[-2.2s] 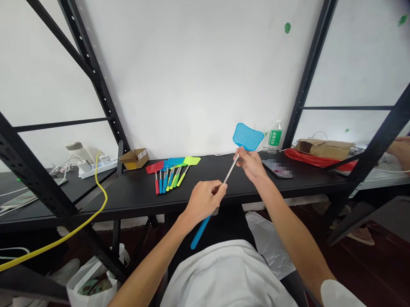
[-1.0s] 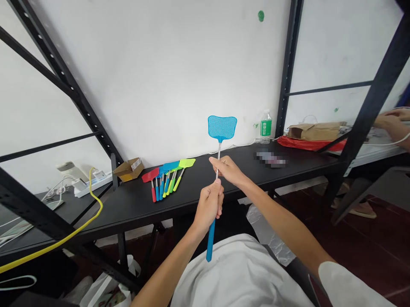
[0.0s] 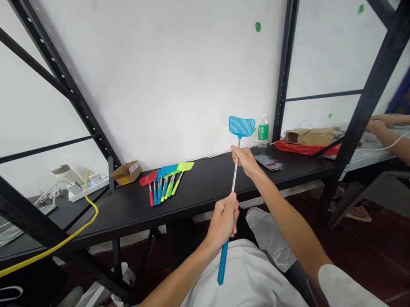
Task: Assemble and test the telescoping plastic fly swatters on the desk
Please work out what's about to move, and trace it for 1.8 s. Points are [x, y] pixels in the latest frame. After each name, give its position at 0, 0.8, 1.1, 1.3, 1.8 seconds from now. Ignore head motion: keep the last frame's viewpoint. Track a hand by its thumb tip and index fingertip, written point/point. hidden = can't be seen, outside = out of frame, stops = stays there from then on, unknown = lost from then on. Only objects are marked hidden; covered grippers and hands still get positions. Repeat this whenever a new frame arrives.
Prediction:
blue telescoping fly swatter: [233, 186] [218, 193] [203, 192] [204, 194] [221, 181]
left hand: [233, 190]/[237, 210] [217, 212]/[221, 232] [204, 205]/[213, 221] [206, 206]/[216, 222] [226, 219]/[231, 237]
right hand: [230, 145]/[239, 158] [215, 157]/[222, 171] [201, 202]/[216, 204] [200, 203]/[211, 208] [215, 162]/[218, 172]

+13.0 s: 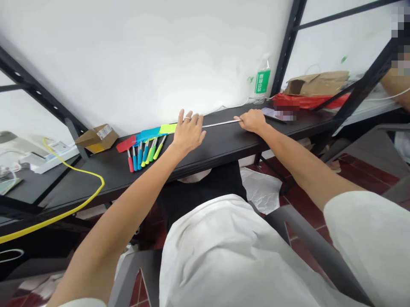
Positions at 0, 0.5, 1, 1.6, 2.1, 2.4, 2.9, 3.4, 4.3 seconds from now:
blue telescoping fly swatter: [209, 125] [202, 127] [197, 122] [184, 119] [163, 118] [160, 119] [167, 119] [160, 115] [172, 129]
left hand: [205, 131]/[203, 119] [194, 130]/[187, 130] [186, 125]/[181, 124] [161, 122]/[156, 121] [130, 122]/[125, 121] [121, 122]/[118, 123] [130, 123]/[126, 126] [117, 117]/[114, 125] [140, 124]/[135, 138]
right hand: [236, 118]/[242, 121] [234, 119]/[239, 123] [234, 119]/[239, 121] [234, 118]/[240, 121] [234, 118]/[240, 121] [233, 118]/[239, 121] [231, 116]/[238, 120] [221, 103]/[227, 107] [230, 120]/[238, 126]

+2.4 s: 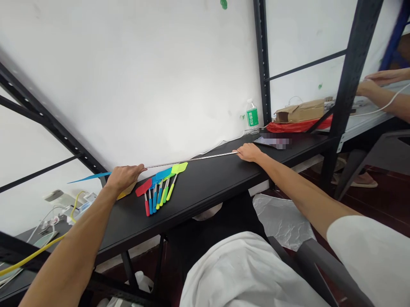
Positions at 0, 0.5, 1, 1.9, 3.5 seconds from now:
blue telescoping fly swatter: [172, 164] [177, 162] [172, 159] [182, 170] [188, 181]
left hand: [142, 171]/[140, 172] [148, 171]/[146, 173] [139, 167]/[137, 173] [157, 170]/[152, 183] [170, 178]/[169, 185]
right hand: [234, 152]/[240, 153] [231, 150]/[239, 151] [221, 140]/[227, 142] [230, 154]/[239, 158] [228, 165]/[237, 170]

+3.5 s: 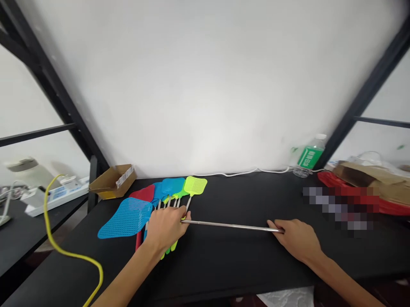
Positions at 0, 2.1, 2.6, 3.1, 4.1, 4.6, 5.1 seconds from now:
blue telescoping fly swatter: [208, 223] outside outside outside [235, 303] [233, 297] outside
right hand: [270, 222]/[282, 238] [335, 184]/[312, 210] [305, 221]/[289, 267] [315, 196]/[289, 233] [272, 216]/[248, 265] [263, 233]/[244, 294] [255, 271]/outside

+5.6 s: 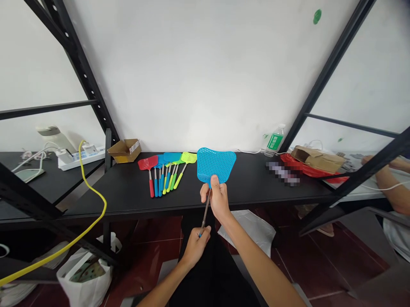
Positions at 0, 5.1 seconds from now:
left hand: [210, 225]/[203, 243] [203, 222]/[207, 234]

